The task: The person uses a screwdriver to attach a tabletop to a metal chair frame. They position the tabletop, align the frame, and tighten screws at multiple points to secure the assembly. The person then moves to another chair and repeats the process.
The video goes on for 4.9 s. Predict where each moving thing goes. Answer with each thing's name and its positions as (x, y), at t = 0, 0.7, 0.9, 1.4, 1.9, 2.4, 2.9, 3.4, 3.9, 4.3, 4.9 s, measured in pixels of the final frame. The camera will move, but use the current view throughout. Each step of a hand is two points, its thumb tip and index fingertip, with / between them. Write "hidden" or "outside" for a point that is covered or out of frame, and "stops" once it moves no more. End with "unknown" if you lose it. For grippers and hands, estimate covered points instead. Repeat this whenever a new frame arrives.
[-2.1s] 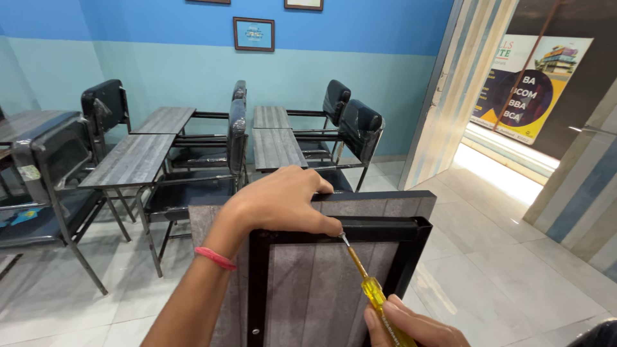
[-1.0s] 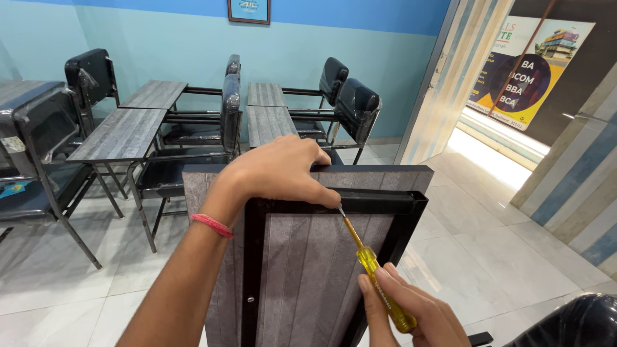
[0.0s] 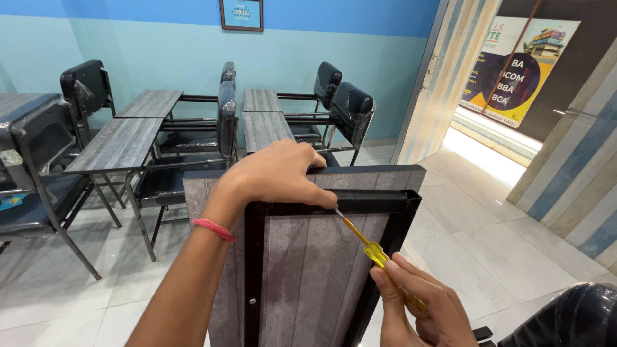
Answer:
yellow-handled screwdriver: (377, 255) (370, 268) (395, 250) (383, 248) (385, 251) (379, 257) (373, 260) (377, 257) (378, 258) (373, 260) (312, 324)
left hand: (325, 205)/(313, 168) (326, 205)/(314, 172) (328, 203)/(316, 167) (331, 203)/(312, 180) (329, 205)/(312, 181) (328, 204)/(311, 180) (324, 206)/(316, 170) (329, 209)/(308, 182) (326, 213)/(310, 176) (324, 215)/(312, 173) (347, 189)/(316, 181)
right hand: (380, 273)/(391, 270) (383, 269)/(393, 272) (400, 275)/(415, 271) (388, 266)/(403, 259) (392, 266)/(399, 267) (392, 264)/(398, 263) (379, 283)/(380, 278) (386, 267)/(394, 263) (399, 275)/(400, 273) (380, 277)/(384, 264) (324, 338)/(325, 316)

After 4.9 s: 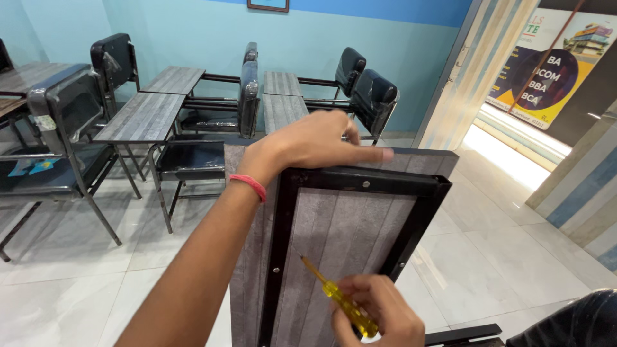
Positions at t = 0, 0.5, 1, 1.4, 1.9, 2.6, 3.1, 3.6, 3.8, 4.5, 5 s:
yellow-handled screwdriver: (335, 294) (313, 315) (316, 308) (307, 317) (314, 317) (308, 321) (306, 326) (302, 334) (310, 329) stops
left hand: (388, 162)/(351, 154) (288, 230)/(222, 167) (286, 265)/(263, 212) (288, 268)/(264, 214) (290, 270)/(267, 218) (295, 272)/(268, 222) (295, 277)/(267, 226) (293, 278)/(266, 227) stops
right hand: (347, 308)/(348, 287) (320, 326)/(320, 305) (314, 317)/(317, 301) (304, 328)/(307, 309) (312, 326)/(316, 311) (306, 332)/(312, 318) (302, 337)/(308, 328) (309, 338)/(295, 334) (307, 341)/(312, 329) (307, 328)/(317, 317) (314, 323)/(301, 324)

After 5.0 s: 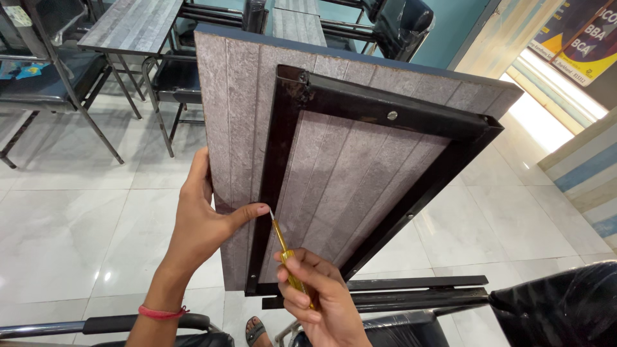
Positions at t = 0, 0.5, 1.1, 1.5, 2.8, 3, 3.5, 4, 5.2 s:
yellow-handled screwdriver: (288, 257) (289, 262) (295, 260) (291, 259) (291, 261) (288, 263) (289, 259) (387, 260) (435, 240)
left hand: (271, 208)/(238, 150) (273, 209)/(240, 148) (270, 208)/(242, 148) (272, 208)/(244, 147) (270, 214)/(243, 153) (272, 216)/(246, 154) (269, 213)/(240, 153) (279, 211)/(252, 186) (404, 200)/(394, 187)
right hand: (293, 256)/(279, 255) (282, 271)/(294, 260) (287, 264)/(294, 258) (283, 267)/(295, 259) (285, 269)/(294, 267) (278, 263)/(290, 266) (279, 261)/(291, 265) (383, 256)/(384, 262) (424, 237)/(430, 229)

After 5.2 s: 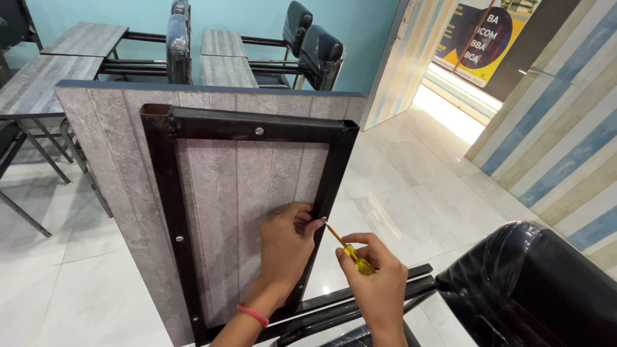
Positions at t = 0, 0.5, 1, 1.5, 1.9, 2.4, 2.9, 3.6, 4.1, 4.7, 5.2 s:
yellow-handled screwdriver: (351, 252) (352, 251) (356, 247) (354, 248) (353, 246) (349, 244) (349, 247) (343, 242) (350, 251) (341, 297) (353, 277)
left hand: (320, 218)/(311, 208) (318, 217)/(312, 209) (319, 215)/(314, 209) (319, 214)/(312, 207) (321, 213)/(317, 208) (320, 212)/(316, 207) (320, 214)/(317, 209) (319, 212)/(315, 204) (323, 213)/(316, 207) (315, 279)/(311, 271) (312, 257)/(304, 254)
right hand: (340, 250)/(346, 241) (343, 251)/(348, 245) (348, 248)/(351, 240) (347, 249)/(350, 241) (344, 246)/(349, 243) (340, 240)/(344, 236) (339, 241)/(343, 234) (336, 244)/(341, 242) (349, 250)/(348, 246) (334, 295)/(340, 303) (352, 268)/(343, 280)

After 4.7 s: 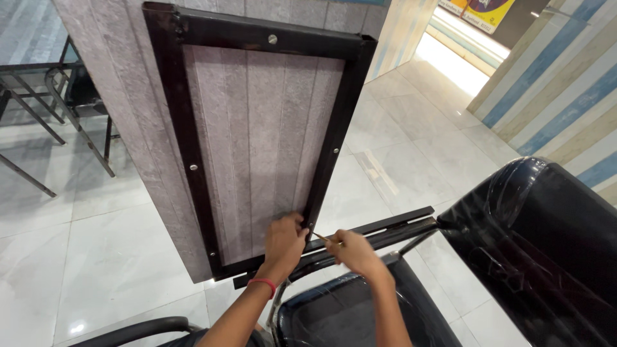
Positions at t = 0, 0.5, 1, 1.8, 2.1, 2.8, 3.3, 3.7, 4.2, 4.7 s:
yellow-handled screwdriver: (333, 243) (344, 220) (334, 200) (334, 195) (334, 194) (331, 191) (340, 196) (346, 196) (335, 185) (340, 183)
left hand: (307, 227)/(302, 220) (302, 204)/(294, 202) (309, 192)/(300, 181) (343, 87)/(321, 0) (343, 109)/outside (339, 103)/(310, 26) (345, 106)/(315, 34) (349, 103)/(318, 31) (347, 109)/(318, 43) (352, 108)/(324, 37)
right hand: (326, 241)/(332, 248) (342, 211)/(334, 224) (333, 194)/(315, 210) (336, 195)/(323, 216) (333, 192)/(322, 215) (333, 186)/(332, 202) (331, 186)/(342, 203) (339, 184)/(350, 199) (330, 181)/(354, 213) (339, 183)/(354, 210)

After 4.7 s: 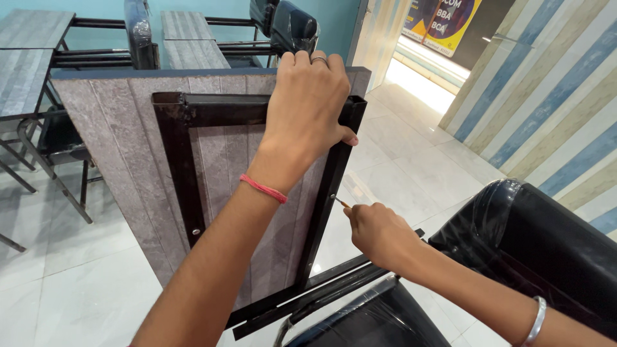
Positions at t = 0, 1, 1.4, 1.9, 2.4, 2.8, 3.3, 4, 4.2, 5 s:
yellow-handled screwdriver: (348, 209) (346, 211) (320, 276) (327, 344) (293, 316) (300, 319) (299, 312) stops
left hand: (354, 142)/(325, 85) (353, 143)/(322, 85) (350, 134)/(329, 69) (322, 302)/(314, 287) (283, 317)/(289, 314) (296, 310)/(296, 311) (296, 305)/(295, 305) stops
right hand: (348, 210)/(364, 233) (343, 212)/(356, 235) (312, 267)/(320, 290) (324, 329)/(327, 319) (297, 322)/(291, 312) (304, 324)/(299, 308) (304, 323)/(299, 305) (289, 319)/(300, 313) (298, 310)/(298, 314) (296, 310)/(301, 314)

